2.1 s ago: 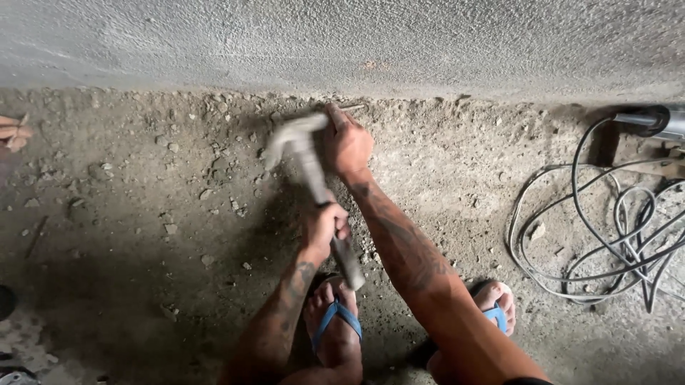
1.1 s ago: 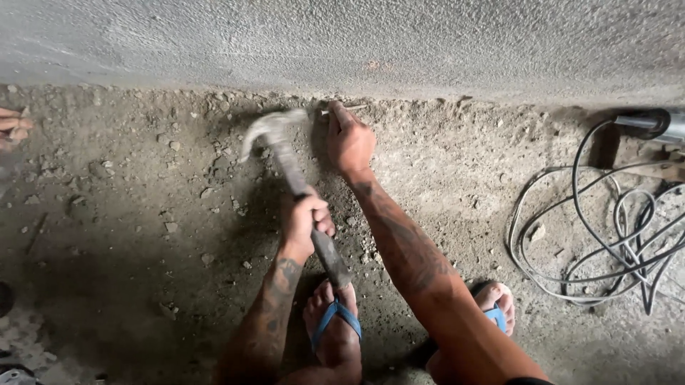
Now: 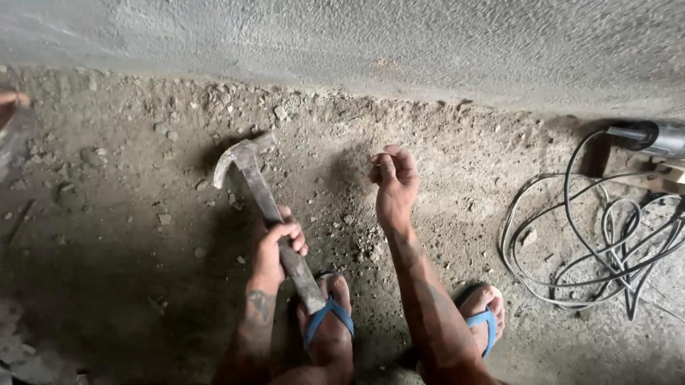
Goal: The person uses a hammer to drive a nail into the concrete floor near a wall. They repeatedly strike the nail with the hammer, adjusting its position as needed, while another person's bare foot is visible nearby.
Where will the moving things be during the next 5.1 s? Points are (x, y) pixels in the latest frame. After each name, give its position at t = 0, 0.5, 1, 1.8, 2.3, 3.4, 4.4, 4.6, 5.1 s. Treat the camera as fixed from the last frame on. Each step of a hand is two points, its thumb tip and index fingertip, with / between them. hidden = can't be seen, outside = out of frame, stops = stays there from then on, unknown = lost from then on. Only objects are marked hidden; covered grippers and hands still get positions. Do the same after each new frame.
claw hammer: (269, 206) (271, 205) (307, 182) (306, 180) (293, 179) (301, 180) (261, 178) (301, 174) (278, 173)
metal nail: (379, 157) (349, 116) (347, 108) stops
left hand: (297, 224)/(290, 217) (305, 236)/(296, 231) (341, 217)/(330, 213) (339, 224)/(332, 221) (327, 217)/(319, 220) (333, 220)/(326, 219) (315, 207)/(304, 210) (330, 216)/(324, 216) (318, 211)/(310, 212)
right hand: (386, 154)/(387, 148) (353, 113)/(345, 115) (352, 104)/(345, 108) (354, 103)/(343, 110) (354, 98)/(336, 108) (355, 103)/(342, 111) stops

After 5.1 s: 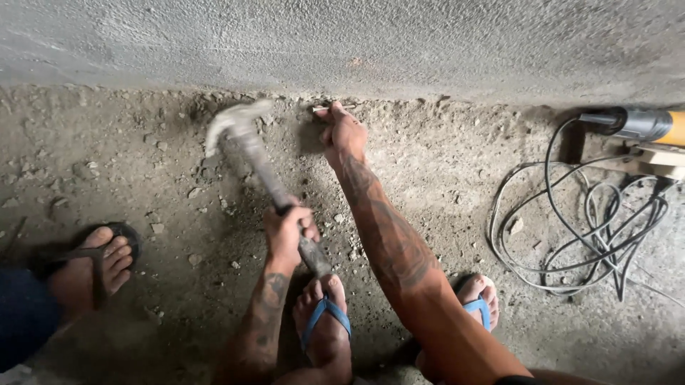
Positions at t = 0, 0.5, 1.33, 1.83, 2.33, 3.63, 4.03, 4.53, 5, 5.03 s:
claw hammer: (268, 176) (265, 195) (265, 194) (263, 196) (264, 195) (264, 194) (273, 199) (295, 211) (473, 124) (478, 122)
metal nail: (334, 109) (338, 123) (347, 150) (295, 188) (334, 127) (392, 148) (532, 194) (445, 103) hidden hidden
left hand: (308, 211)/(300, 213) (303, 225)/(295, 227) (303, 227)/(294, 229) (301, 227)/(294, 228) (304, 227)/(296, 224) (302, 228)/(294, 225) (303, 235)/(301, 237) (295, 255)/(274, 252) (452, 153)/(445, 152) (456, 152)/(449, 149)
right hand: (340, 107)/(331, 113) (382, 133)/(376, 136) (345, 151)/(338, 148) (332, 131)/(334, 126) (360, 131)/(352, 123) (368, 188)/(382, 180) (510, 231)/(535, 229) (454, 100)/(442, 105) (413, 119)/(405, 115) (411, 122)/(405, 121)

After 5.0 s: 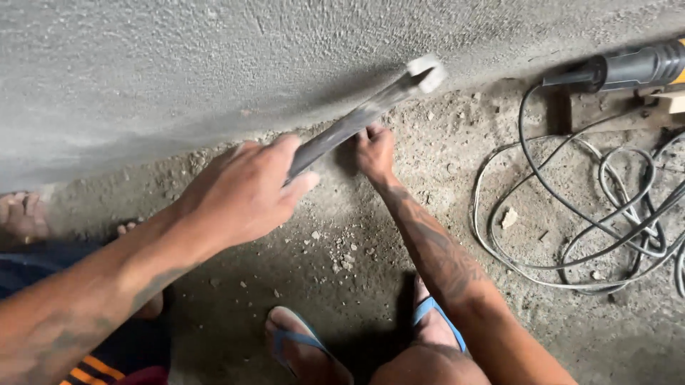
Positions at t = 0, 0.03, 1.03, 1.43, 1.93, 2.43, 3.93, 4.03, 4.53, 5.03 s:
claw hammer: (321, 144) (326, 141) (370, 128) (406, 116) (409, 114) (380, 115) (338, 121) (358, 116) (371, 114) (387, 106)
left hand: (305, 175)/(298, 177) (310, 173)/(302, 173) (325, 148)/(323, 143) (380, 129)/(361, 132) (384, 130)/(365, 130) (370, 132)/(355, 133) (319, 137)/(322, 136) (330, 130)/(333, 129) (362, 131)/(355, 111) (372, 129)/(356, 115)
right hand: (356, 128)/(347, 127) (357, 131)/(348, 132) (343, 127)/(337, 131) (344, 136)/(340, 152) (343, 137)/(340, 147) (349, 127)/(337, 136) (344, 128)/(334, 140) (343, 128)/(336, 141) (339, 127)/(335, 141) (342, 127)/(336, 134)

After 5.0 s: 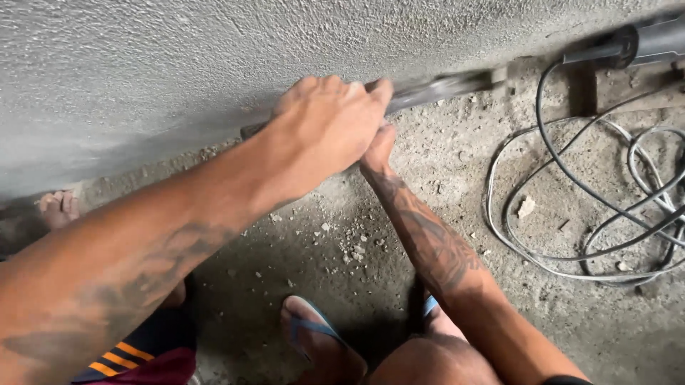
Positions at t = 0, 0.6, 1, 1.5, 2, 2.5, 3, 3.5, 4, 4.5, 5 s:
claw hammer: (398, 101) (381, 110) (391, 110) (373, 120) (351, 114) (363, 115) (369, 111) (388, 108) (383, 110) (311, 133) (240, 301)
left hand: (383, 126)/(366, 111) (345, 122)/(345, 125) (349, 132)/(351, 130) (368, 139)/(355, 132) (377, 137)/(360, 134) (341, 149)/(324, 144) (349, 151)/(324, 145) (374, 144)/(352, 117) (367, 130)/(344, 127) (270, 155)/(282, 139) (234, 334)/(219, 329)
right hand: (356, 119)/(351, 127) (352, 118)/(347, 131) (356, 127)/(352, 134) (358, 133)/(353, 137) (352, 128)/(349, 135) (356, 129)/(353, 135) (357, 131)/(354, 136) (353, 127)/(350, 131) (359, 124)/(356, 119) (351, 128)/(346, 128) (348, 132)/(346, 126)

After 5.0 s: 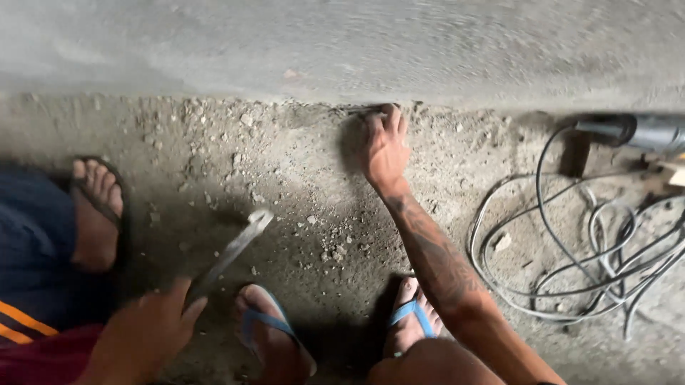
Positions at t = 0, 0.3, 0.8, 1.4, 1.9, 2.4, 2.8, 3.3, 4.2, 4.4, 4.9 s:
claw hammer: (215, 272) (214, 286) (225, 294) (227, 293) (229, 296) (234, 312) (234, 312) (236, 315) (227, 279) (257, 270) (326, 233)
metal nail: (364, 109) hidden hidden hidden (328, 113) (336, 140) hidden hidden (367, 152) (371, 151) (362, 148)
left hand: (204, 307)/(184, 297) (205, 324)/(187, 326) (216, 332)/(201, 334) (218, 330)/(203, 329) (216, 332)/(206, 336) (211, 343)/(218, 317) (210, 337)/(217, 315) (227, 340)/(222, 305) (207, 305)/(213, 285) (252, 285)/(247, 269) (313, 237)/(312, 224)
right hand: (370, 123)/(369, 117) (361, 125)/(372, 115) (348, 126)/(365, 110) (378, 120)/(377, 105) (357, 132)/(344, 116) (361, 164)/(352, 148) (333, 177)/(329, 170) (296, 151)/(294, 169) (368, 171)/(361, 161) (371, 162)/(363, 151) (363, 160)/(358, 144)

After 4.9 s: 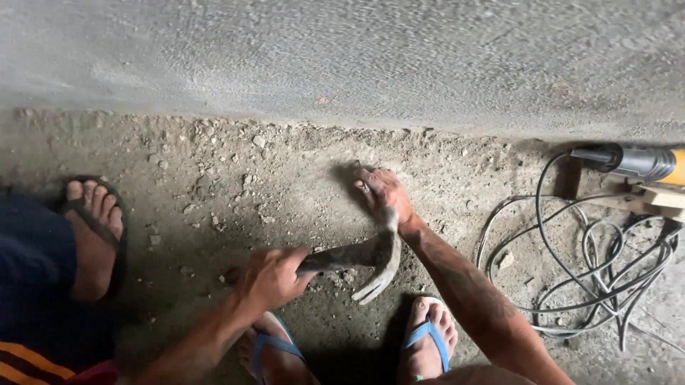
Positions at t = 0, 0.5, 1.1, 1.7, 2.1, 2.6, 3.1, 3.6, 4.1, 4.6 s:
claw hammer: (326, 260) (317, 231) (331, 256) (323, 244) (328, 254) (321, 236) (329, 250) (315, 230) (326, 258) (313, 232)
left hand: (314, 265)/(312, 251) (303, 253)/(301, 239) (307, 262)/(311, 250) (308, 260)/(311, 238) (305, 258)/(316, 237) (301, 248)/(308, 229) (305, 248)/(321, 232) (298, 240)/(304, 233) (298, 245)/(315, 237) (293, 244)/(302, 226)

